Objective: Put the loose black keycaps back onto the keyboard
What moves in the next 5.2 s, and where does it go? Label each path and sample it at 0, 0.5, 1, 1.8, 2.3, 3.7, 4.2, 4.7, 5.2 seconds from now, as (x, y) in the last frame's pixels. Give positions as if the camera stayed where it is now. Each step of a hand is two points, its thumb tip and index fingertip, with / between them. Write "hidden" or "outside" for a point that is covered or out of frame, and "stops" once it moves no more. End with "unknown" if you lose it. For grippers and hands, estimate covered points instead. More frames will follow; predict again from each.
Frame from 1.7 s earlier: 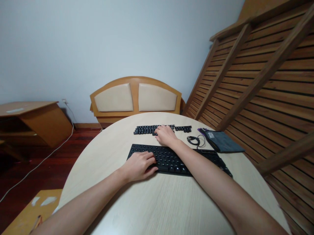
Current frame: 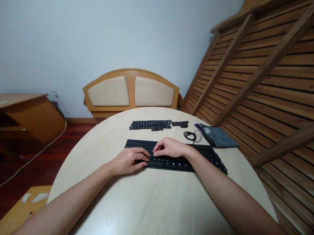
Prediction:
small black keycap: (153, 129) (153, 129) (153, 129) (153, 129) (153, 129) (157, 140) (158, 155) (158, 157) (158, 158)
left hand: (146, 163)/(150, 163) (146, 163)/(150, 164) (146, 164)/(150, 163) (147, 165)/(151, 162) (148, 166)/(152, 161) (150, 167)/(157, 160) stops
right hand: (154, 156)/(152, 155) (154, 158)/(152, 158) (155, 155)/(153, 157) (155, 156)/(153, 157) (156, 157)/(154, 158) (158, 141)/(156, 140) (160, 157)/(158, 157) (161, 160)/(159, 159) (160, 161)/(160, 158)

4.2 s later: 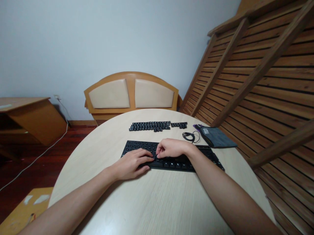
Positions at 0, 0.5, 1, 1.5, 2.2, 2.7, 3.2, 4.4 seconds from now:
small black keycap: (155, 131) (155, 131) (155, 131) (155, 131) (155, 131) (155, 131) (155, 130) (160, 157)
right hand: (159, 158)/(157, 158) (160, 160)/(158, 159) (159, 162)/(159, 159) (160, 158)/(159, 158) (161, 159)/(159, 159) (160, 139)/(157, 138) (156, 132)/(155, 129) (163, 159)/(162, 158)

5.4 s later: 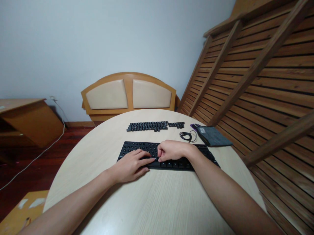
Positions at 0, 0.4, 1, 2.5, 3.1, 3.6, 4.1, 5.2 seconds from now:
small black keycap: (156, 131) (156, 131) (156, 131) (156, 133) (162, 155) (162, 157) stops
right hand: (160, 162)/(159, 159) (161, 160)/(160, 159) (160, 160)/(161, 159) (157, 135)/(156, 133) (166, 158)/(163, 156) (166, 160)/(165, 159) (166, 162)/(165, 160) (165, 159)/(165, 159)

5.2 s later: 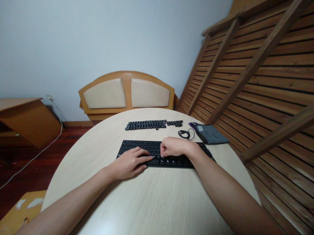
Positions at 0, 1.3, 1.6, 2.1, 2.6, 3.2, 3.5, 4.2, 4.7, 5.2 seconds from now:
small black keycap: (157, 129) (157, 129) (157, 129) (157, 129) (157, 129) (157, 128) (161, 132) (165, 148) (166, 155) (166, 156)
right hand: (163, 157)/(163, 157) (163, 159)/(163, 157) (163, 159)/(163, 157) (163, 158)/(163, 157) (161, 143)/(161, 143) (159, 134)/(157, 125) (161, 135)/(159, 133) (167, 152)/(165, 149) (169, 159)/(167, 156) (169, 160)/(167, 157)

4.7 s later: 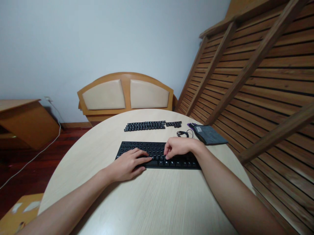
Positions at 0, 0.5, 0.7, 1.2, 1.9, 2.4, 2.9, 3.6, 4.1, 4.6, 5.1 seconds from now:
left hand: (144, 167)/(154, 160) (144, 168)/(154, 159) (145, 167)/(154, 159) (144, 167)/(154, 159) (144, 167)/(154, 159) (143, 168)/(153, 160) (141, 161)/(148, 156) (128, 142)/(130, 140) (124, 134)/(124, 131) (126, 132)/(127, 130) (123, 135)/(124, 132)
right hand: (168, 160)/(166, 157) (168, 161)/(166, 158) (168, 161)/(166, 158) (167, 159)/(166, 158) (167, 159)/(166, 158) (175, 146)/(176, 147) (175, 147)/(173, 146) (175, 147)/(174, 147) (168, 151)/(163, 145) (165, 151)/(161, 145) (164, 150)/(161, 144)

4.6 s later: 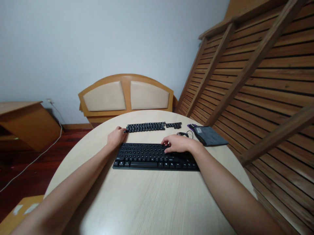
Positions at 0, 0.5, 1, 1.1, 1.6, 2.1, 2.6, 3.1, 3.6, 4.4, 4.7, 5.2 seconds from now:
wide black keycap: (126, 131) (124, 133) (122, 137) (121, 139) (118, 140) (118, 149) (118, 152) (118, 153) stops
left hand: (126, 133)/(127, 131) (123, 136)/(124, 134) (123, 138)/(124, 138) (122, 139)/(124, 137) (121, 141)/(123, 140) (123, 151)/(125, 150) (121, 154)/(122, 154) (121, 155)/(122, 155) (121, 154)/(122, 154) (123, 154)/(122, 155) stops
right hand: (166, 153)/(162, 146) (164, 152)/(161, 146) (162, 150)/(161, 146) (159, 149)/(157, 146) (143, 173)/(140, 150) (143, 171)/(140, 150) unknown

